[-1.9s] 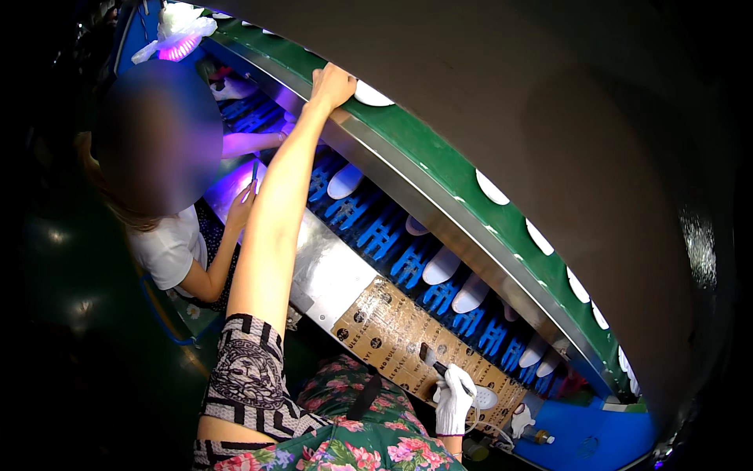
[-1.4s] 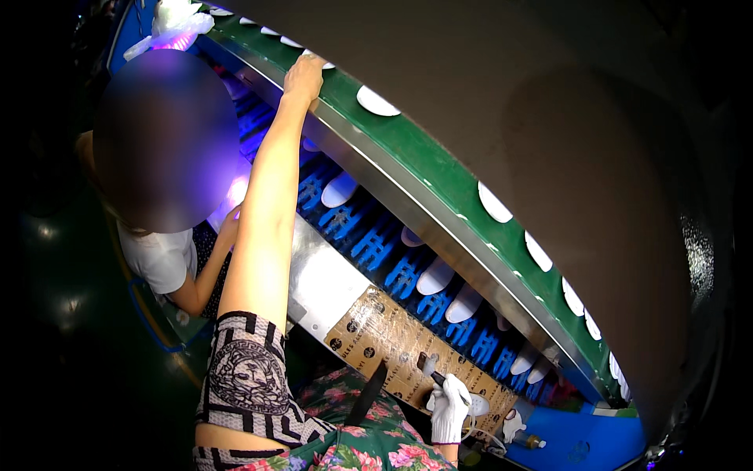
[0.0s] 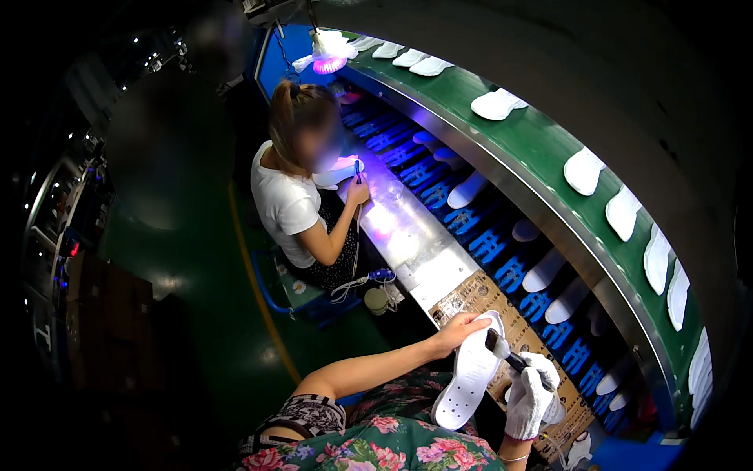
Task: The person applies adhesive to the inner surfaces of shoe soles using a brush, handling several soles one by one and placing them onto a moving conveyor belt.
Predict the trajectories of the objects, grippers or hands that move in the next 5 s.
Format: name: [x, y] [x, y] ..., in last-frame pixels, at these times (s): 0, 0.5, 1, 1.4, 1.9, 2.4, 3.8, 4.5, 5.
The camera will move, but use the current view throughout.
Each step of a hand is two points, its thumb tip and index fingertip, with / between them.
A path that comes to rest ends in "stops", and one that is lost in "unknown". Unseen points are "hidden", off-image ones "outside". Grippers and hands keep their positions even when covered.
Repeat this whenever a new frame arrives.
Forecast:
black-handled glue brush: [515, 361] [515, 365] [535, 367] [538, 364] [506, 368] [500, 372] [492, 379] [470, 380] [469, 378]
white perforated shoe sole: [469, 371] [481, 369] [496, 366] [484, 365] [479, 351] [481, 337] [484, 291] [504, 307] [503, 334]
left hand: [486, 323]/[493, 326] [459, 332]/[506, 367] [481, 341]/[516, 351] [461, 331]/[506, 347] [460, 321]/[498, 336] [456, 306]/[504, 328] [445, 262]/[505, 309] [486, 261]/[523, 311] [522, 299]/[520, 320]
right hand: [529, 372]/[535, 363] [517, 375]/[525, 370] [520, 376]/[533, 360] [524, 372]/[535, 365] [498, 380]/[507, 370] [496, 380]/[508, 367] [484, 385]/[494, 375] [463, 392]/[470, 381] [463, 387]/[470, 377]

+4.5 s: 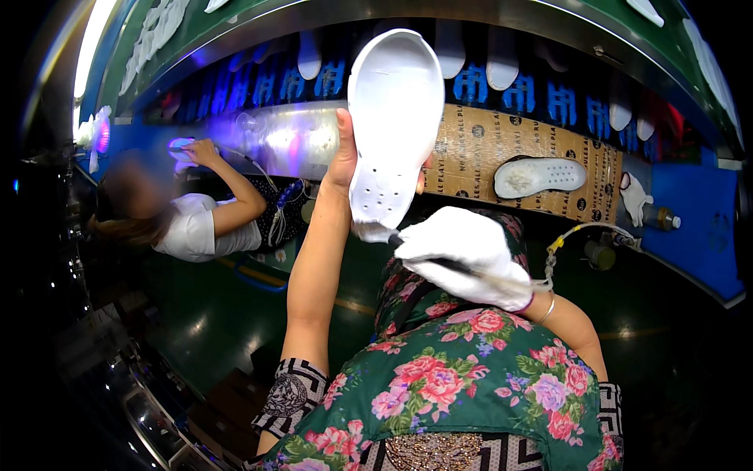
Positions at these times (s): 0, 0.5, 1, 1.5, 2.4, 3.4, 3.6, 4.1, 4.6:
black-handled glue brush: [412, 247] [412, 245] [443, 193] [492, 113] [460, 143] [432, 191] [433, 189] [417, 226] [425, 216]
white perforated shoe sole: [392, 130] [421, 155] [400, 91] [401, 42] [441, 167] [391, 146] [385, 135] [374, 140] [375, 132]
left hand: [317, 111]/[423, 112] [394, 107]/[436, 121] [350, 46]/[425, 56] [303, 58]/[395, 20] [402, 180]/[460, 154] [344, 164]/[410, 121] [338, 161]/[403, 115] [328, 158]/[412, 121] [320, 154]/[406, 116]
right hand: [421, 264]/[410, 251] [417, 258]/[408, 246] [466, 197]/[460, 182] [522, 123]/[504, 100] [462, 189]/[459, 163] [439, 203]/[440, 180] [432, 211]/[432, 194] [423, 236]/[422, 217] [427, 240]/[421, 227]

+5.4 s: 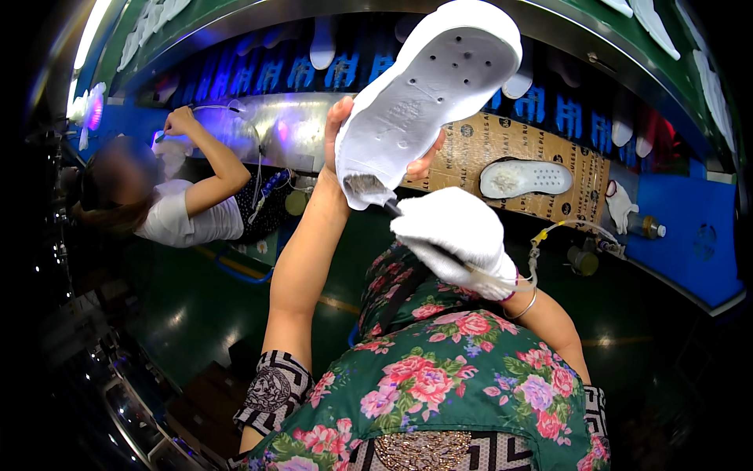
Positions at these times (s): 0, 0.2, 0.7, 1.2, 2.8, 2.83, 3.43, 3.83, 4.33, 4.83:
black-handled glue brush: [400, 214] [400, 235] [407, 199] [388, 220] [451, 137] [452, 137] [451, 137] [457, 140] [448, 129] [418, 156]
white perforated shoe sole: [418, 104] [422, 102] [426, 96] [406, 88] outside outside outside stops
white perforated shoe sole: hidden hidden hidden hidden [178, 0] [178, 0] [178, 0] [176, 7] [174, 114] [390, 208]
left hand: [329, 92]/[440, 103] [331, 90]/[440, 100] [320, 87]/[441, 90] [314, 88]/[419, 77] [212, 10]/outside [216, 9]/[246, 0] outside [194, 20]/[190, 18] [162, 168]/[154, 163] [376, 135]/[389, 132]
right hand: [410, 240]/[400, 227] [411, 250]/[407, 239] [414, 226]/[412, 211] [403, 231]/[400, 215] [466, 132]/[464, 127] [467, 132]/[465, 127] [465, 132]/[464, 128] [470, 136]/[470, 131] [467, 126]/[463, 119] [437, 159]/[437, 149]

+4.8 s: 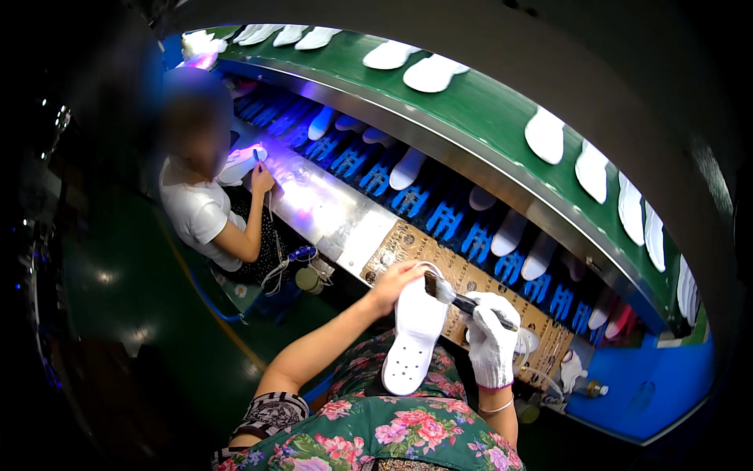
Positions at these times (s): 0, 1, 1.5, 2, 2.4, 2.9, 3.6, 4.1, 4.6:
black-handled glue brush: [466, 305] [486, 291] [447, 299] [419, 316] [423, 307] [406, 307] [408, 312] [401, 318] [404, 311]
white perforated shoe sole: [415, 330] [449, 318] [425, 306] [406, 281] [395, 257] [393, 239] [406, 228] [426, 239] [431, 271]
left hand: [422, 270]/[432, 271] [410, 295]/[459, 297] [388, 282]/[441, 288] [355, 262]/[429, 278] [346, 246]/[421, 264] [342, 229]/[414, 249] [349, 202]/[426, 224] [379, 200]/[441, 240] [425, 232]/[435, 259]
right hand: [478, 311]/[481, 305] [478, 309]/[487, 293] [442, 316]/[447, 306] [417, 333]/[422, 323] [416, 324]/[418, 311] [401, 324]/[402, 312] [407, 325]/[410, 315] [405, 331]/[405, 322] [402, 327]/[401, 317]

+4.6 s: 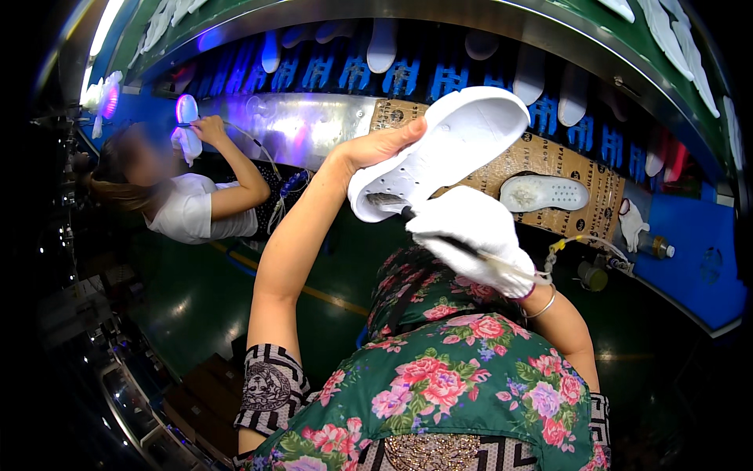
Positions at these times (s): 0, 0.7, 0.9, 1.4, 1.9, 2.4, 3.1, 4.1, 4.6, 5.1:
black-handled glue brush: [419, 220] [463, 162] [455, 172] [441, 193] [445, 173] [448, 163] [433, 187] [414, 202] [401, 219] [395, 232]
white perforated shoe sole: [438, 153] [409, 148] [416, 163] [407, 184] [420, 177] [424, 173] [389, 153] [365, 134] [378, 103] [397, 90]
left hand: [411, 106]/[443, 132] [391, 136]/[439, 134] [409, 153]/[439, 145] [357, 184]/[417, 155] [368, 177]/[434, 148] [379, 181]/[435, 151] [343, 164]/[415, 129] [320, 146]/[395, 114] [315, 110]/[403, 81] [319, 89]/[419, 73]
right hand: [424, 240]/[416, 230] [469, 175]/[471, 160] [459, 182]/[458, 166] [446, 214]/[443, 199] [454, 203]/[449, 179] [453, 196]/[451, 171] [434, 211]/[439, 187] [415, 219]/[415, 201] [410, 238]/[404, 223] [405, 254]/[399, 238]

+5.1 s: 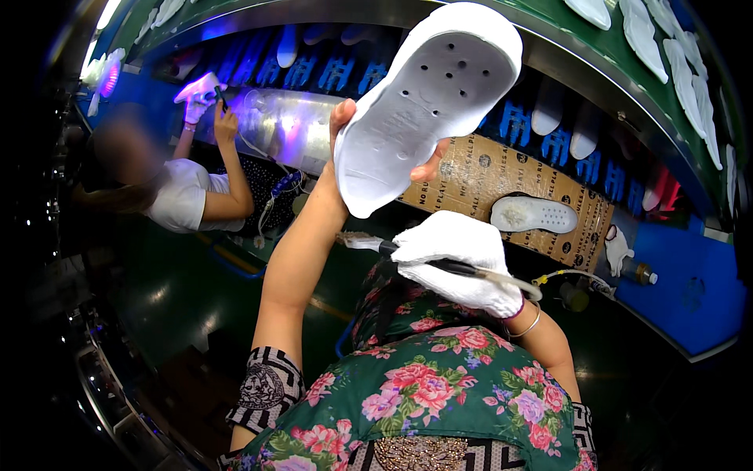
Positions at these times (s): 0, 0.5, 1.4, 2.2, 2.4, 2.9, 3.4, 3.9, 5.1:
black-handled glue brush: [400, 251] [390, 249] [392, 220] [399, 204] [420, 137] [462, 154] [457, 162] [466, 157] [465, 183]
white perforated shoe sole: [419, 110] [425, 112] [398, 102] [367, 124] [385, 159] [290, 132] outside outside outside
white perforated shoe sole: outside outside outside outside outside outside outside outside [267, 166]
left hand: [338, 97]/[440, 93] [350, 88]/[444, 88] [298, 98]/[421, 83] [315, 114]/[395, 104] [347, 146]/[405, 141] [247, 148]/[326, 108] outside outside [203, 164]/[207, 153]
right hand: [408, 272]/[404, 257] [402, 272]/[395, 257] [403, 244]/[399, 226] [412, 217]/[410, 202] [427, 157]/[424, 144] [479, 156]/[478, 144] [473, 164]/[474, 155] [479, 159]/[480, 152] [480, 187]/[480, 174]

